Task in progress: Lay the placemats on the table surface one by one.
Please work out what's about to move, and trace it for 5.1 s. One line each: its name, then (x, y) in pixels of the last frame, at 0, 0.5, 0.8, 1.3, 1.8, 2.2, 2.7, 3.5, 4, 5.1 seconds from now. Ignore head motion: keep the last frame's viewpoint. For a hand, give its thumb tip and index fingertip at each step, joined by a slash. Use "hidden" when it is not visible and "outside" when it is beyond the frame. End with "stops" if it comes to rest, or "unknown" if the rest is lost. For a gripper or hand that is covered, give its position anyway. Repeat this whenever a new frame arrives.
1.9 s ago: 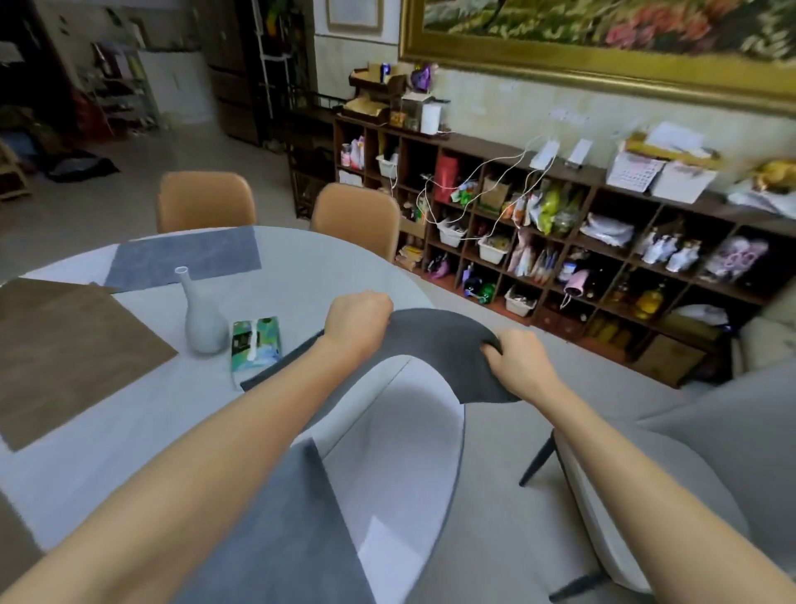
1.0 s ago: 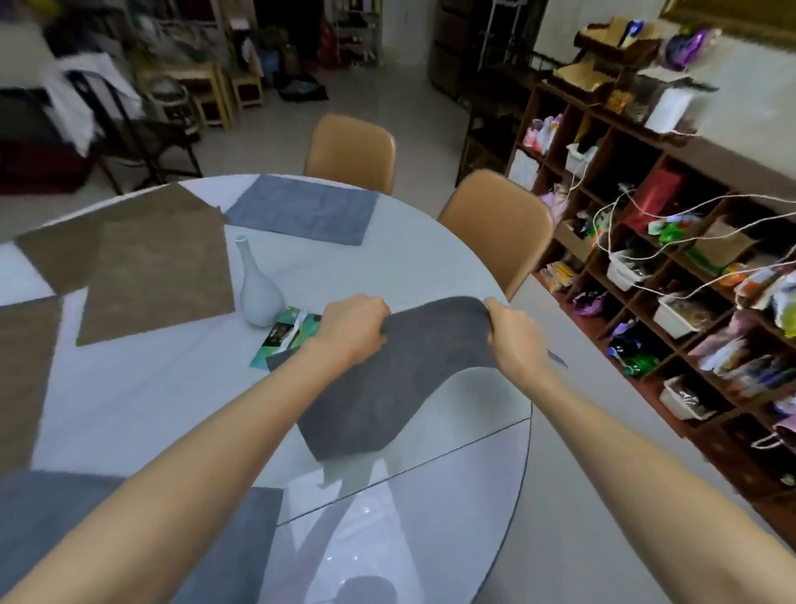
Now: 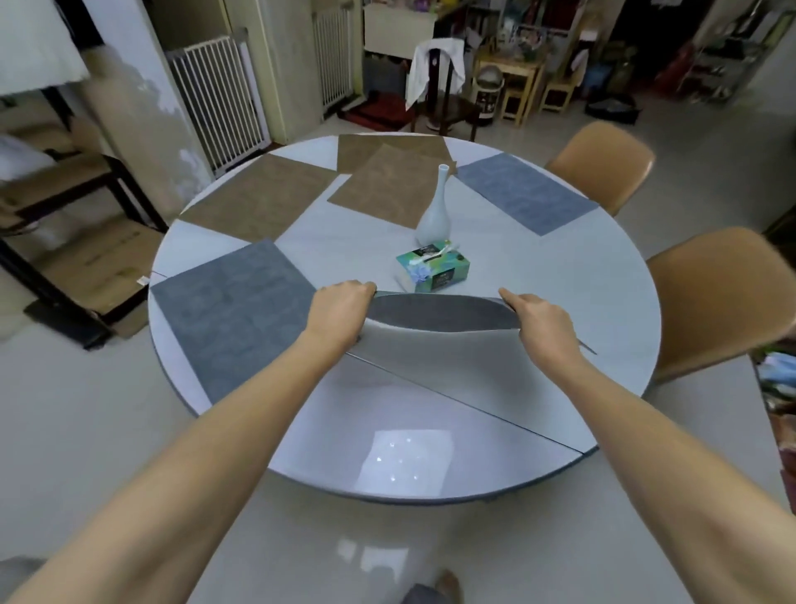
blue-gray placemat: (442, 311) (437, 318) (428, 376) (440, 388) (444, 388) (444, 388) (446, 390) (450, 389) stops
left hand: (348, 310)/(362, 302) (338, 338)/(365, 303) (360, 424)/(370, 425) (424, 466)/(415, 415) (431, 469)/(423, 419) (443, 471)/(421, 418) (440, 467)/(423, 421) (506, 457)/(471, 403) (499, 439)/(465, 401) (468, 359)/(449, 336)
right hand: (535, 319)/(502, 285) (533, 344)/(504, 307) (530, 420)/(513, 405) (536, 442)/(528, 433) (544, 460)/(536, 431) (540, 454)/(535, 433) (543, 459)/(536, 432) (526, 463)/(526, 409) (521, 441)/(526, 406) (487, 352)/(489, 328)

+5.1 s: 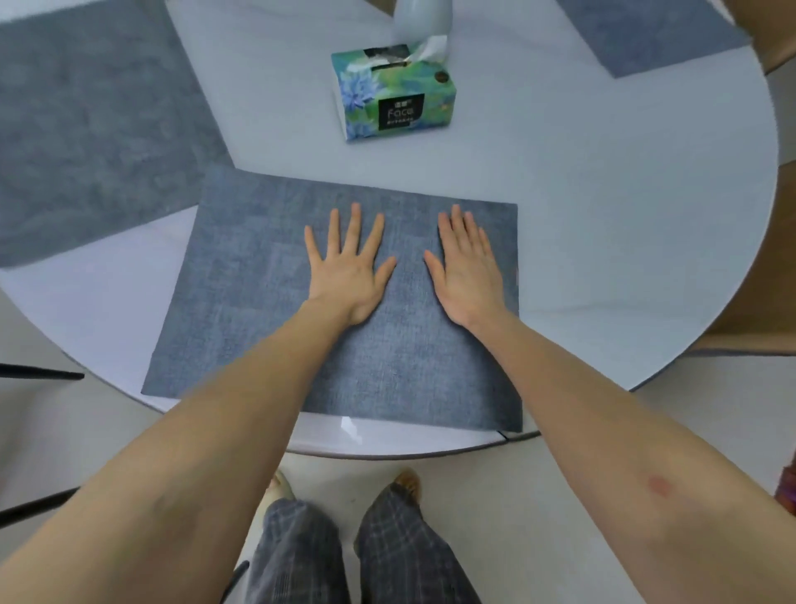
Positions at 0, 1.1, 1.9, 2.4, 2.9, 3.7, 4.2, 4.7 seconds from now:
blue-gray placemat: (348, 299) (348, 299) (348, 299) (356, 293) (365, 289) stops
left hand: (394, 254)/(378, 211) (269, 198)/(240, 158) (228, 180)/(218, 179) (224, 168)/(226, 164) (250, 177)/(230, 132) (233, 240)/(201, 206) (228, 331)/(209, 288) (227, 318)/(213, 295)
right hand: (430, 250)/(449, 212) (328, 217)/(360, 186) (325, 218)/(359, 186) (325, 217)/(359, 185) (325, 218)/(359, 185) (326, 218)/(358, 185) (236, 316)/(260, 268) (449, 360)/(466, 337)

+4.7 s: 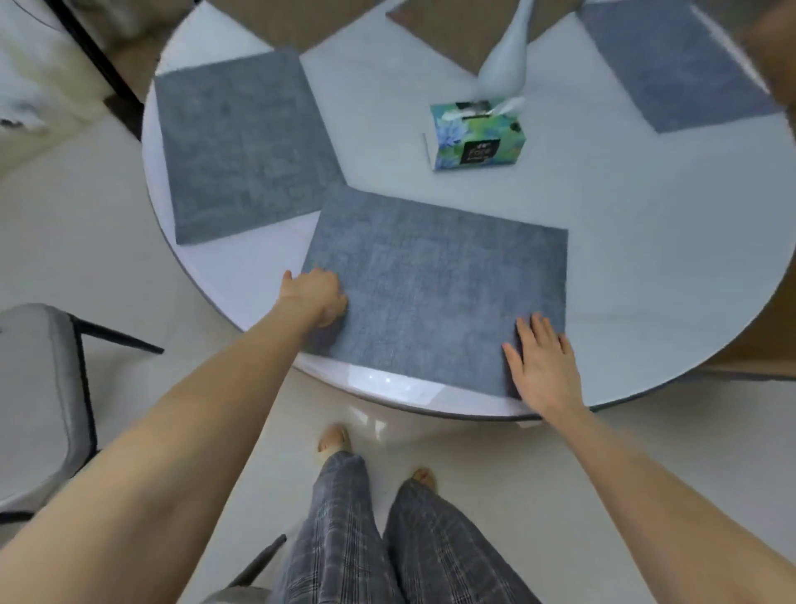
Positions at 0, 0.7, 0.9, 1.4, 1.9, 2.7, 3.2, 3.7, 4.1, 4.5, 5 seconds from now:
brown placemat: (466, 25) (466, 25) (466, 25) (466, 25) (473, 26) (551, 6) outside (714, 95) (649, 89) (630, 204) (653, 221)
left hand: (343, 293)/(329, 276) (551, 117)/(533, 121) (583, 104)/(572, 93) (596, 113)/(570, 71) (587, 124)/(560, 79) (629, 54)/(628, 45) outside outside (728, 173)/(734, 108) (681, 295)/(661, 249) (698, 314)/(672, 276)
right hand: (510, 343)/(523, 328) (656, 113)/(651, 123) (667, 80)/(664, 87) (609, 45)/(599, 38) (545, 19)/(528, 15) outside outside outside outside (775, 194)/(746, 195) outside/(776, 224)

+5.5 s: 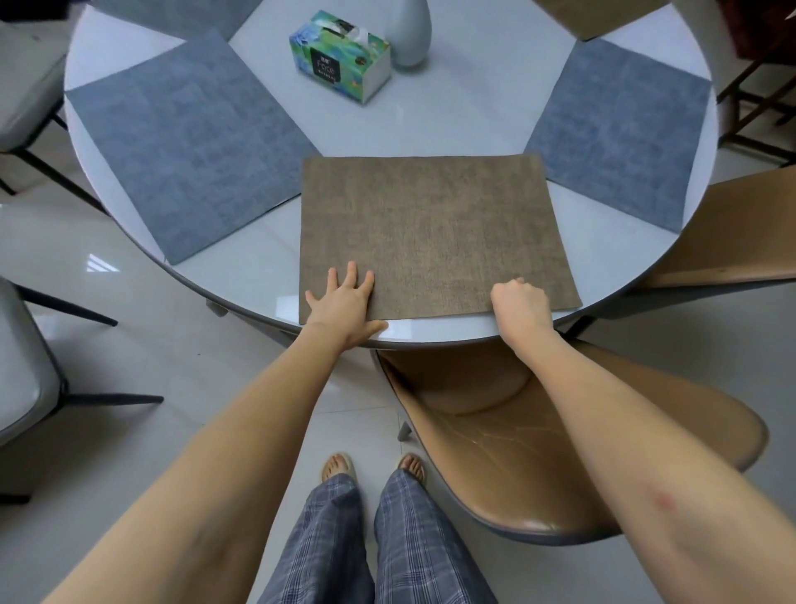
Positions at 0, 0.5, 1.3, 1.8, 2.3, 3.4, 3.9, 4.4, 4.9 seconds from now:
left hand: (386, 319)/(370, 265) (386, 316)/(370, 273) (387, 312)/(367, 268) (389, 310)/(369, 270) (436, 276)/(418, 239) (443, 220)/(434, 191) (372, 190)/(365, 161) (333, 275)/(324, 242) (345, 281)/(333, 259)
right hand: (523, 312)/(506, 301) (525, 324)/(507, 298) (525, 323)/(516, 302) (516, 316)/(510, 310) (484, 266)/(499, 236) (509, 169)/(534, 149) (390, 221)/(413, 196) (391, 218)/(412, 195) (407, 350)/(410, 312)

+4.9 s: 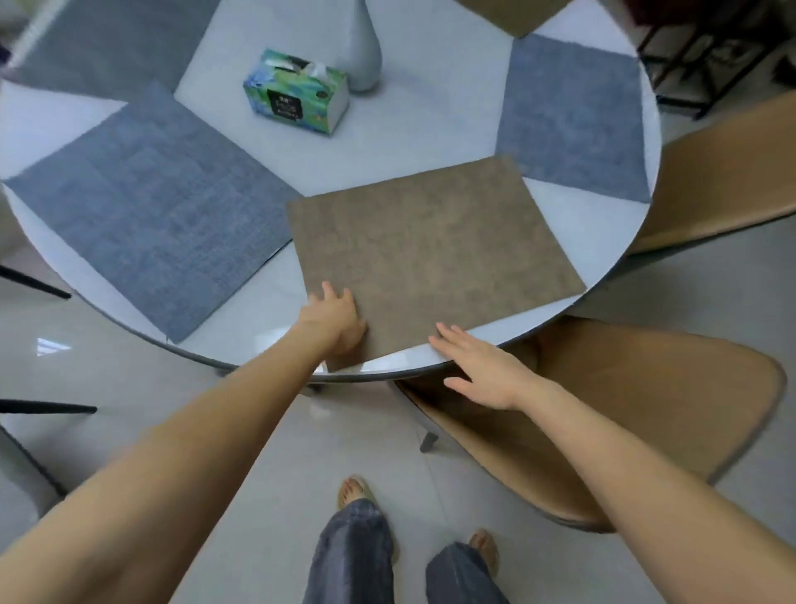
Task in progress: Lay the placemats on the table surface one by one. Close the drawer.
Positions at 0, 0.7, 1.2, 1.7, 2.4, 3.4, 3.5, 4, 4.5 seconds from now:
left hand: (365, 317)/(344, 296) outside outside outside outside outside outside outside outside
right hand: (444, 373)/(435, 333) outside outside outside outside outside outside outside outside

